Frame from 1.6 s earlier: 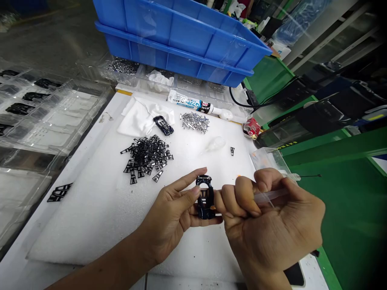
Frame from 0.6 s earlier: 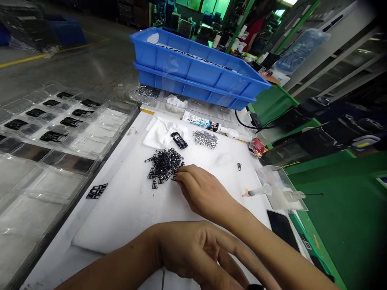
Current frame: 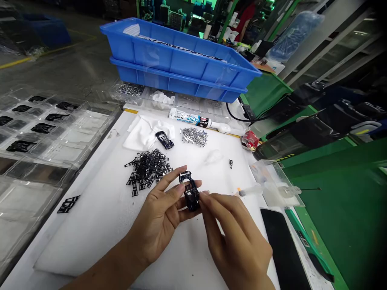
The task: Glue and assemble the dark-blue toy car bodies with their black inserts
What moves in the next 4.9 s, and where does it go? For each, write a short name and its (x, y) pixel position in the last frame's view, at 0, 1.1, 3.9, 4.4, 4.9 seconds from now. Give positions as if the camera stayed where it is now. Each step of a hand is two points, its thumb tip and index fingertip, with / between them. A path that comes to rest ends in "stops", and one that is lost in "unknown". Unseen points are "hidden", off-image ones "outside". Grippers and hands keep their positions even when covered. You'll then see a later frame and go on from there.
dark-blue toy car body: (21, 146) (21, 146) (21, 146) (10, 140) outside
left hand: (184, 184)/(184, 166) (190, 189)/(186, 178) (18, 152)/(23, 145) unknown
right hand: (210, 210)/(202, 197) (205, 198)/(203, 195) unknown

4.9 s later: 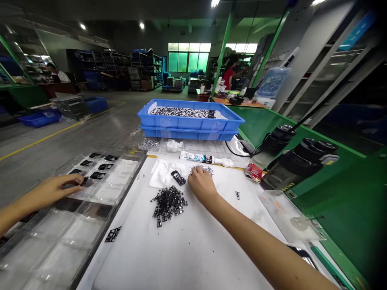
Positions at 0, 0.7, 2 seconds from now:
dark-blue toy car body: (85, 182) (201, 223) (206, 242)
left hand: (92, 183)/(83, 183) (203, 210)/(207, 208) (211, 221)/(214, 229)
right hand: (188, 183)/(190, 176) (208, 188)/(204, 185) (259, 189)/(258, 181)

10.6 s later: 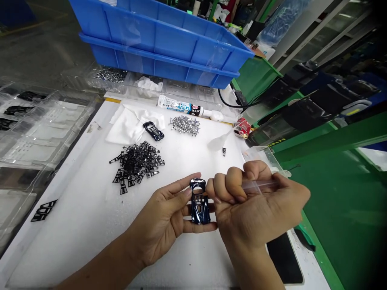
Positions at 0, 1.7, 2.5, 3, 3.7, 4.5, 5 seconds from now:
dark-blue toy car body: (199, 201) (198, 201) (196, 196) (197, 200) (196, 199) (196, 200) (229, 273)
clear glue syringe with orange tip: (254, 187) (250, 190) (312, 178) (265, 187) (253, 190) (252, 189) (241, 176)
left hand: (194, 186)/(202, 175) (192, 187)/(199, 174) (192, 184)/(196, 171) (194, 186)/(202, 172) (193, 188)/(201, 174) (194, 187)/(201, 174) (225, 289)/(251, 277)
right hand: (278, 165)/(255, 180) (267, 170)/(252, 186) (351, 163)/(297, 163) (288, 164)/(268, 175) (263, 166)/(251, 182) (263, 165)/(249, 186) unknown

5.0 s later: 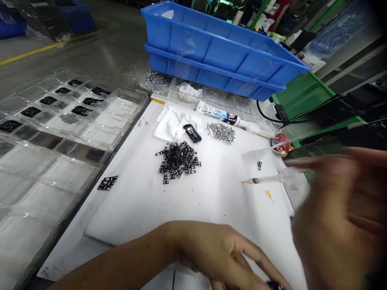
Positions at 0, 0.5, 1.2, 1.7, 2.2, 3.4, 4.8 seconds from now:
dark-blue toy car body: (275, 285) (253, 237) (232, 193) (233, 191) (249, 198) (263, 229) hidden
clear glue syringe with orange tip: (286, 195) (275, 179) stops
black plastic insert: hidden (205, 174) (234, 193) (233, 193) (247, 197) (261, 227) hidden

